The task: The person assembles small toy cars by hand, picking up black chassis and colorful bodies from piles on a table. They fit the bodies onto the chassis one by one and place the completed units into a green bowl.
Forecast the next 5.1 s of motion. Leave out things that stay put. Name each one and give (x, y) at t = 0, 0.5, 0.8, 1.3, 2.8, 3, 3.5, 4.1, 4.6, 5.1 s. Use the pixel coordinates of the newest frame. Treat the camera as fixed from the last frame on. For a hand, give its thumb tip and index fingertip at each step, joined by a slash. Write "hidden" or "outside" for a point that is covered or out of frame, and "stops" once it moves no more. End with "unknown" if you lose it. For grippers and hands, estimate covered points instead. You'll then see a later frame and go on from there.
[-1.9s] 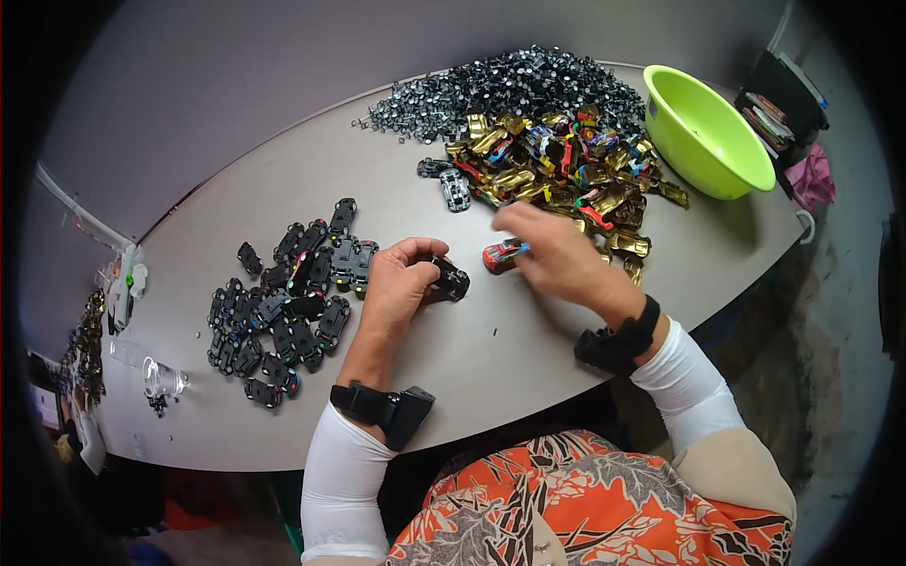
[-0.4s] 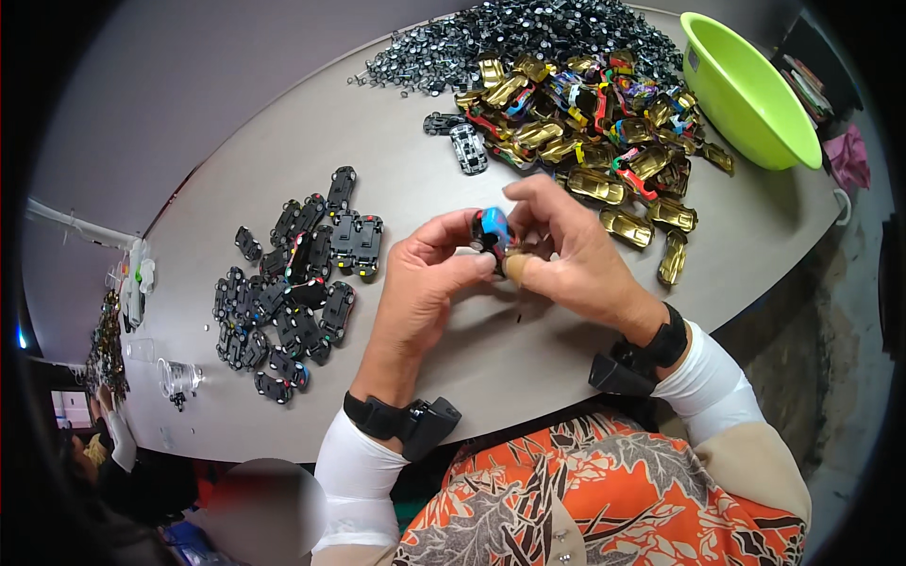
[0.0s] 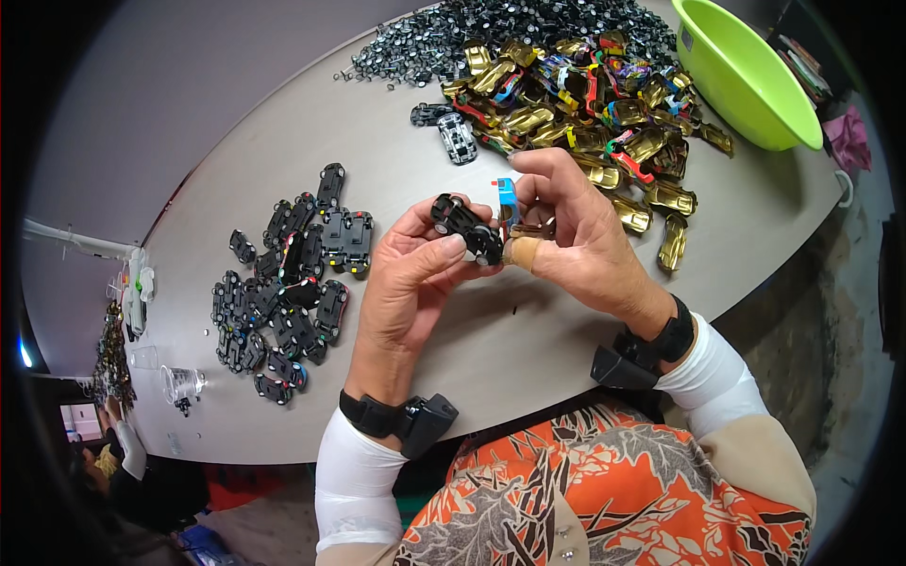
black toy car chassis: (467, 229) (477, 232) (483, 242) (491, 251) (469, 254) (470, 251) (493, 276) (427, 277) hidden hidden
blue and red car body: (507, 207) (497, 220) (490, 233) (499, 238) hidden hidden (498, 260) hidden hidden hidden
black toy car chassis: (456, 139) (456, 139) (456, 139) (456, 139) (456, 139) (456, 139) (456, 139) (456, 139) (471, 178) (488, 224)
black toy car chassis: (430, 115) (430, 115) (430, 115) (430, 115) (430, 115) (430, 115) (430, 115) (430, 115) (457, 142) (494, 184)
left hand: (460, 238)/(463, 201) (479, 248)/(475, 202) (488, 254)/(484, 210) (495, 263)/(500, 219) (474, 250)/(468, 225) (476, 239)/(473, 220) (507, 282)/(513, 261) (431, 288)/(433, 274) (456, 137)/(437, 102) (473, 232)/(471, 205)
right hand: (512, 242)/(508, 169) (509, 252)/(496, 183) (506, 257)/(485, 214) (507, 246)/(507, 221) (526, 255)/(507, 242) (532, 246)/(521, 237) (530, 272)/(523, 267) (514, 272)/(493, 252) (540, 204)/(536, 196) (541, 189)/(530, 177)

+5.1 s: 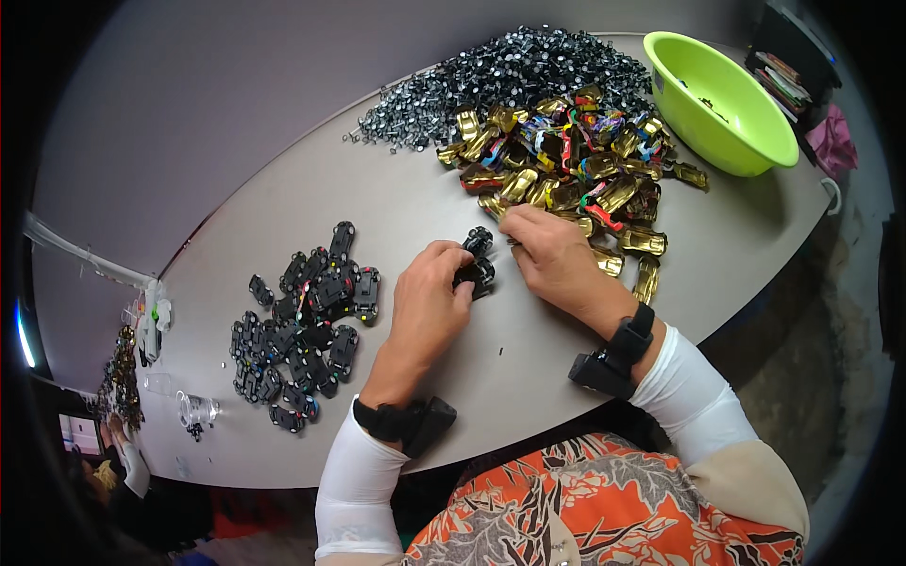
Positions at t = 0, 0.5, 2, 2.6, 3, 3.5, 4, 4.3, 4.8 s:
black toy car chassis: (476, 276) (440, 296) (475, 304) (460, 293) (469, 296) (472, 304) (473, 300) (465, 310) (472, 319)
white, green and gold car body: hidden (494, 275) (490, 292) (496, 276) (487, 287) (484, 294) (485, 288) hidden hidden
black toy car chassis: (477, 242) (456, 269) stops
left hand: (464, 283)/(463, 259) (458, 296)/(453, 273) (478, 304)/(477, 262) (460, 296)/(467, 253) (469, 303)/(471, 257) (479, 308)/(476, 262) (479, 305)/(480, 265) (482, 313)/(484, 292) (495, 325)/(497, 314)
right hand: (522, 242)/(511, 232) (517, 259)/(519, 250) (500, 301)/(489, 274) (501, 288)/(489, 250) (501, 297)/(481, 266) (496, 306)/(480, 280) (494, 306)/(493, 279) (516, 290)/(514, 291) (509, 309)/(506, 304)

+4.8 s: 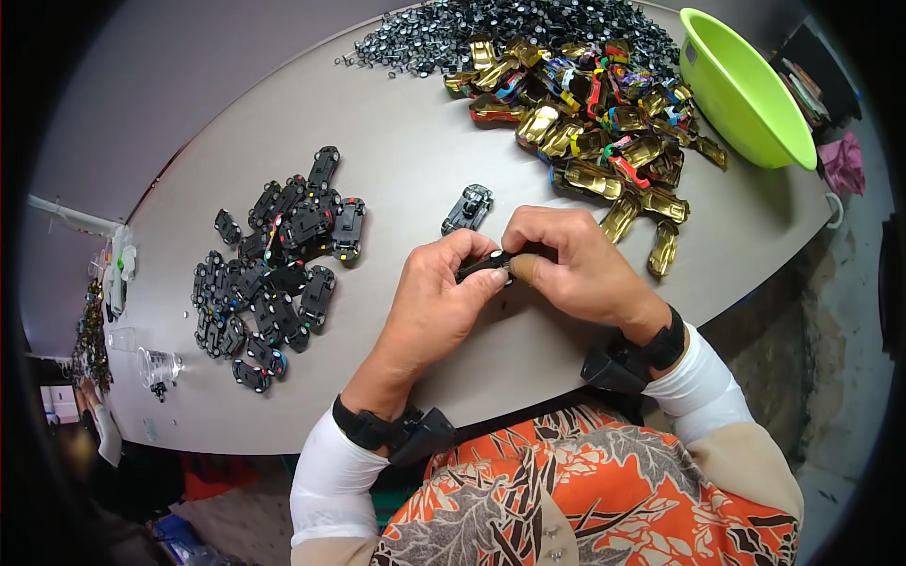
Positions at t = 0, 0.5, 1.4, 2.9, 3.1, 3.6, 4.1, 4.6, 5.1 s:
black toy car chassis: (484, 267) (464, 238) (496, 279) hidden hidden hidden hidden hidden hidden
black toy car chassis: (467, 211) (467, 211) (467, 211) (467, 211) (467, 211) (508, 275) (471, 238) (488, 230) (476, 224)
red and yellow car body: hidden hidden hidden (497, 150) (525, 180) (529, 209) (520, 230) (525, 211) (534, 216)
left hand: (503, 277)/(504, 264) (461, 230)/(453, 213) (512, 293)/(522, 280) (484, 182)/(478, 175) (513, 214)/(507, 203) (498, 288)/(493, 241) (471, 262)/(464, 227) (483, 237)/(491, 192) (463, 231)/(446, 203)
right hand: (519, 260)/(517, 254) (518, 258)/(506, 247) (528, 280)/(530, 266) (550, 182)/(559, 175) (538, 190)/(548, 168) (547, 220)/(534, 194) (525, 238)/(531, 201) (532, 231)/(527, 193) (535, 232)/(530, 183)

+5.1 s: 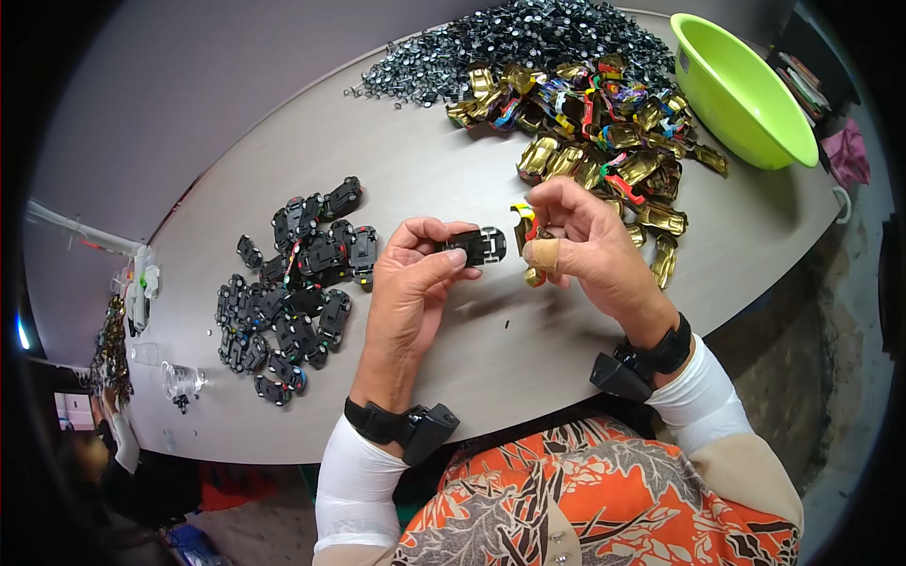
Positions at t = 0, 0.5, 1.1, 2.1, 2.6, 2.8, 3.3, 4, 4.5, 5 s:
black toy car chassis: (474, 248) (473, 247) (510, 279) (480, 248) (492, 255) (495, 257) (500, 265) (495, 278) (496, 288) (488, 275)
red and yellow car body: (528, 238) (519, 252) (505, 250) (533, 226) (509, 239) (506, 243) (504, 250) (507, 262) (514, 267) (521, 271)
left hand: (463, 255)/(448, 228) (472, 249)/(463, 218) (499, 274)/(508, 242) (479, 259)/(467, 207) (491, 269)/(485, 217) (496, 270)/(492, 223) (505, 272)/(513, 232) (506, 279)/(512, 263) (511, 293)/(516, 284) (491, 277)/(493, 247)
right hand: (529, 253)/(524, 206) (518, 264)/(510, 225) (515, 273)/(510, 234) (528, 248)/(538, 192) (520, 269)/(522, 223) (517, 271)/(515, 226) (513, 272)/(506, 239) (537, 266)/(532, 263) (526, 276)/(524, 270) (530, 259)/(521, 250)

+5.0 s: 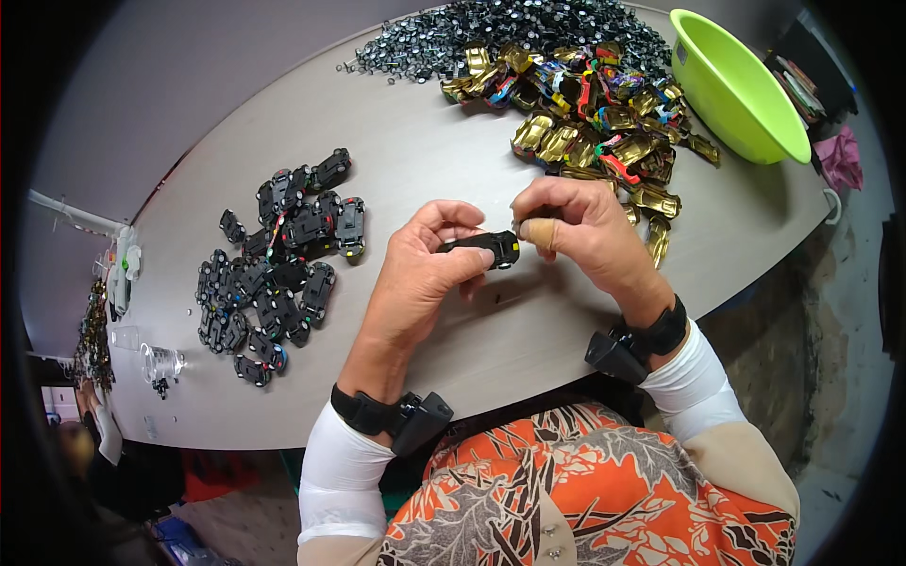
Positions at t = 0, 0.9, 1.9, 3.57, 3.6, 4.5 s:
black toy car chassis: (480, 250) (491, 254) (487, 273) hidden hidden hidden
red and yellow car body: (515, 246) (492, 244) (480, 268) hidden hidden hidden
left hand: (485, 251)/(487, 221) (511, 264)/(519, 233) (501, 288)/(495, 270) (363, 377)/(356, 379) (363, 377)/(357, 380) outside/(479, 565)
right hand: (526, 233)/(517, 224) (539, 243)/(546, 234) (513, 274)/(514, 269) (581, 328)/(582, 326) (576, 329)/(577, 328) (459, 295)/(462, 292)

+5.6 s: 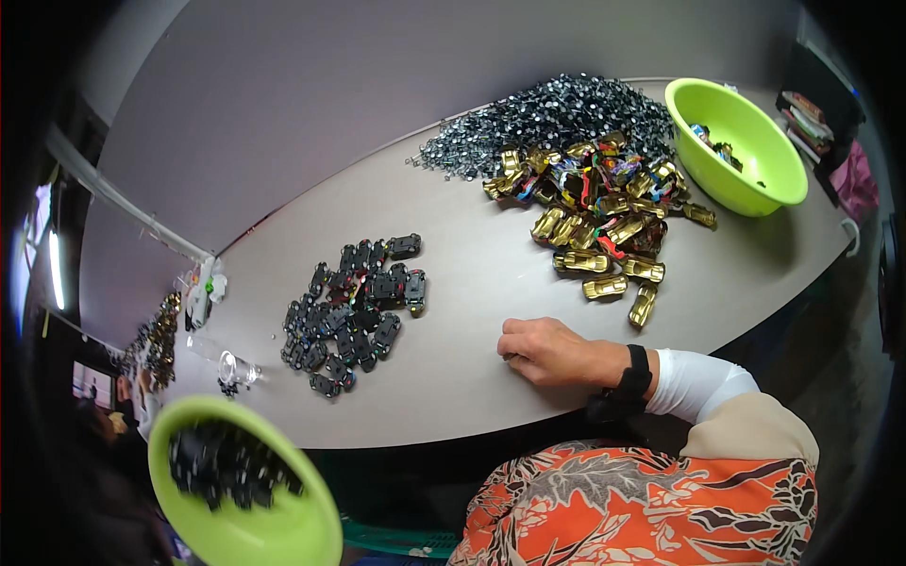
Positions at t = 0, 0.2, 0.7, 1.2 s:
green plastic bowl: (243, 492) (250, 349) (451, 133) (499, 81)
batch of black car chassis: (231, 466) (258, 313) (492, 139) (546, 120)
left hand: outside (220, 477)/(216, 466) (314, 246)/(309, 209) (381, 229)/(376, 169)
right hand: (517, 359)/(511, 355) (510, 361)/(503, 357) (509, 368)/(502, 365) (500, 345)/(496, 339)

